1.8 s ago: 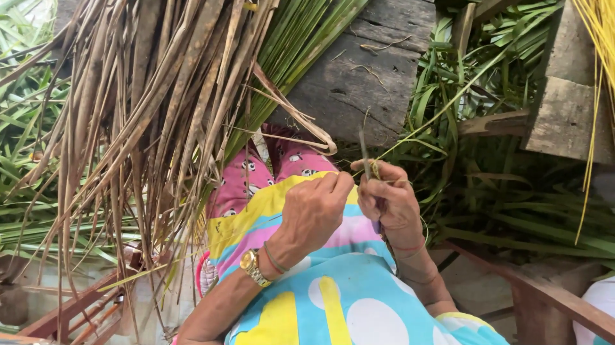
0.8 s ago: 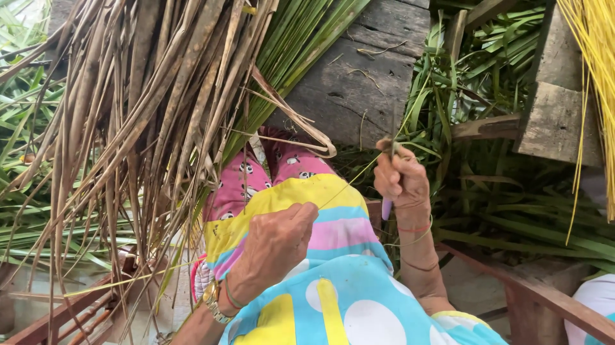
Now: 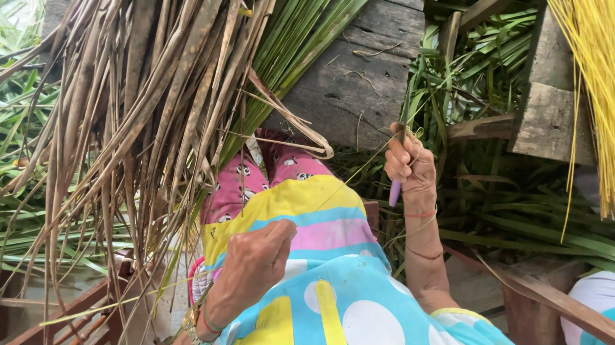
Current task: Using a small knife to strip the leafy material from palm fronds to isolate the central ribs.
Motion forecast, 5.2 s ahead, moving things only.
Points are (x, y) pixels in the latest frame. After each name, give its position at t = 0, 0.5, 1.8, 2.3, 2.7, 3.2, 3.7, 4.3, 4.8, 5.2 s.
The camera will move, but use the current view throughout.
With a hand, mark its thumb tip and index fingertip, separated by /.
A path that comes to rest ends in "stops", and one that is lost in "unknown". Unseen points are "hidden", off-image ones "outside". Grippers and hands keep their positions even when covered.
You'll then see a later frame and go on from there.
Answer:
small knife with purple handle: (401, 151) (409, 140) (423, 148) (424, 154) (424, 146) (452, 128) (407, 101) (399, 120) (391, 137) (412, 122)
thin yellow-green palm rib: (344, 183) (326, 184) (187, 84) (200, 27) outside outside (276, 41) (321, 137) (325, 158) (322, 178)
left hand: (286, 234)/(284, 244) (246, 251)/(247, 253) (240, 207)/(231, 195) unknown
right hand: (406, 141)/(392, 128) (415, 128)/(404, 116) (428, 133)/(416, 125) (430, 130)/(425, 121) (429, 126)/(422, 115) (472, 112)/(464, 96) (408, 85)/(401, 61) (399, 111)/(389, 98) (386, 134)/(376, 121) (408, 119)/(398, 108)

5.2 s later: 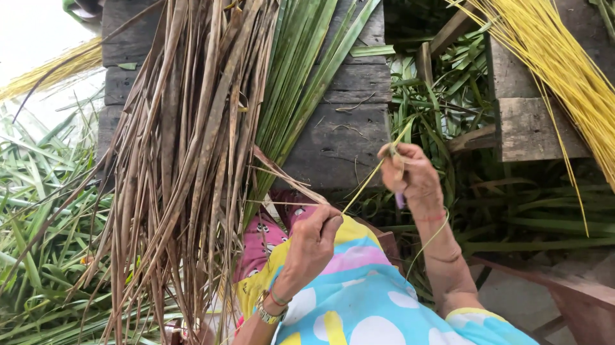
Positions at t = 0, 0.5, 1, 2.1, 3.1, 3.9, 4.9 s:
small knife with purple handle: (395, 161) (410, 179) (397, 186) (375, 205) (381, 202) (408, 184) (378, 202)
thin yellow-green palm rib: (329, 225) (343, 214) (347, 222) (350, 209) (350, 219) (340, 236) (348, 218)
left hand: (339, 219)/(342, 224) (356, 202)/(358, 208) (358, 210)/(360, 217) (358, 207)/(361, 212) (357, 212)/(360, 214) (341, 232)/(342, 237) (355, 216)/(354, 219)
right hand: (390, 159)/(380, 152) (402, 169)/(391, 168) (392, 182)/(381, 171) (372, 206)/(365, 195) (375, 204)/(366, 195) (405, 170)/(394, 161) (374, 201)/(370, 199)

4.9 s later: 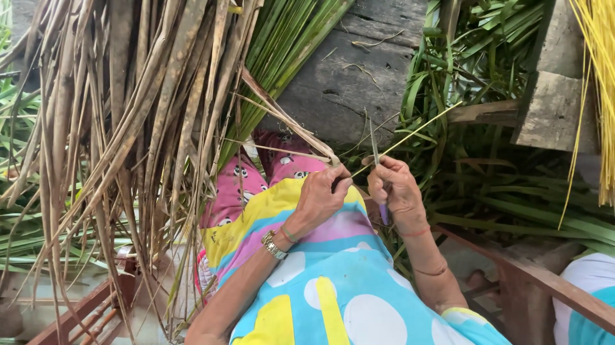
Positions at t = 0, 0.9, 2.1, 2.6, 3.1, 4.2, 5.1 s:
small knife with purple handle: (379, 171) (434, 149) (388, 238) (432, 216) (534, 175) (413, 147) (391, 167)
thin yellow-green palm rib: (341, 182) (346, 188) (402, 238) (453, 216) (546, 124) (419, 112) (432, 106)
left hand: (350, 181)/(349, 185) (332, 193)/(331, 198) unknown
right hand: (374, 167)/(370, 166) (429, 149)/(420, 144) (373, 244)/(369, 246) (413, 214)/(407, 210) (528, 172)/(529, 168) (425, 125)/(414, 121) (383, 149)/(380, 151)

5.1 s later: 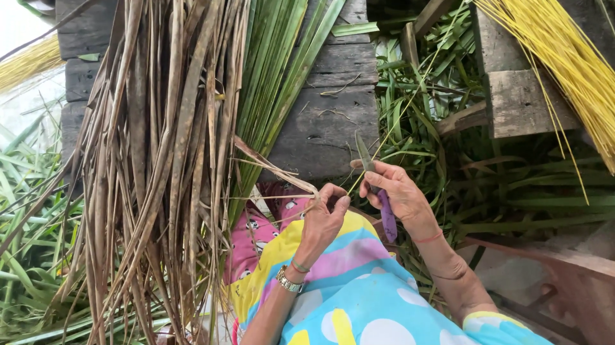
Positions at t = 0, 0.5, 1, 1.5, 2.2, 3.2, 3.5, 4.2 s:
small knife with purple handle: (376, 186) (368, 190) (388, 184) (413, 168) (400, 178) (383, 184) (407, 172) (399, 175)
thin yellow-green palm rib: (394, 127) (397, 118) (414, 124) (406, 137) (411, 139) (415, 123) (409, 134) (382, 164)
left hand: (346, 198)/(347, 197) (344, 198)/(345, 195) (337, 212)/(338, 208) (311, 230)/(310, 234) (320, 221)/(320, 223) (312, 228)/(313, 236) (302, 234)/(307, 242) (294, 254)/(295, 257)
right hand: (364, 172)/(362, 175) (360, 179)/(347, 168) (376, 172)/(376, 166) (406, 144)/(396, 142) (391, 164)/(380, 161) (375, 180)/(366, 173) (399, 155)/(387, 150) (391, 160)/(378, 149)

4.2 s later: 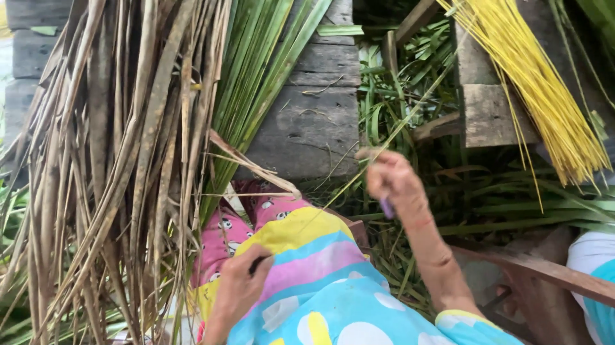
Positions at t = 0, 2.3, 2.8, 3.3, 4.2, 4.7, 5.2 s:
small knife with purple handle: (379, 182) hidden hidden hidden (398, 156) (400, 167) (372, 135)
thin yellow-green palm rib: (363, 171) hidden outside hidden hidden hidden hidden
long dry brown palm leaflet: hidden hidden hidden hidden hidden (30, 154) outside
left hand: (270, 261)/(271, 263) outside outside (139, 301)/(139, 296) outside (33, 171)/(20, 167) outside

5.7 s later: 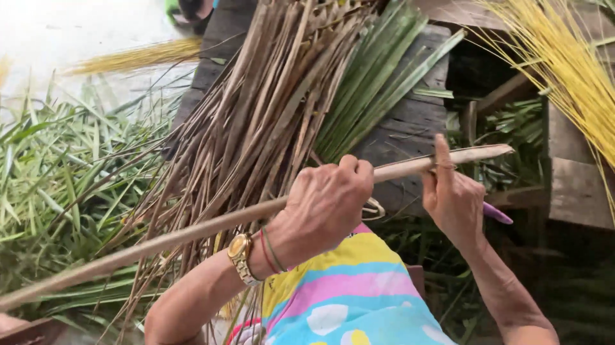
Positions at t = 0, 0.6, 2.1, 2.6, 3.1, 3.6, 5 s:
small knife with purple handle: (471, 201) (476, 193) (438, 241) (441, 254) stops
long dry brown palm leaflet: (259, 211) (592, 86) (498, 142) (502, 152) (497, 160) (486, 154) (513, 142)
left hand: (343, 192)/(355, 181) (446, 209)/(452, 180) (413, 210)/(413, 220) (413, 211)/(416, 212) (412, 212)/(409, 216) (409, 212)/(412, 218) (417, 212)/(421, 224)
right hand: (422, 170)/(436, 137) (465, 184)/(465, 190) (429, 231)/(420, 227) (433, 246)/(425, 241) (432, 249)/(423, 245) (437, 254)/(430, 250) (437, 253)/(430, 250)

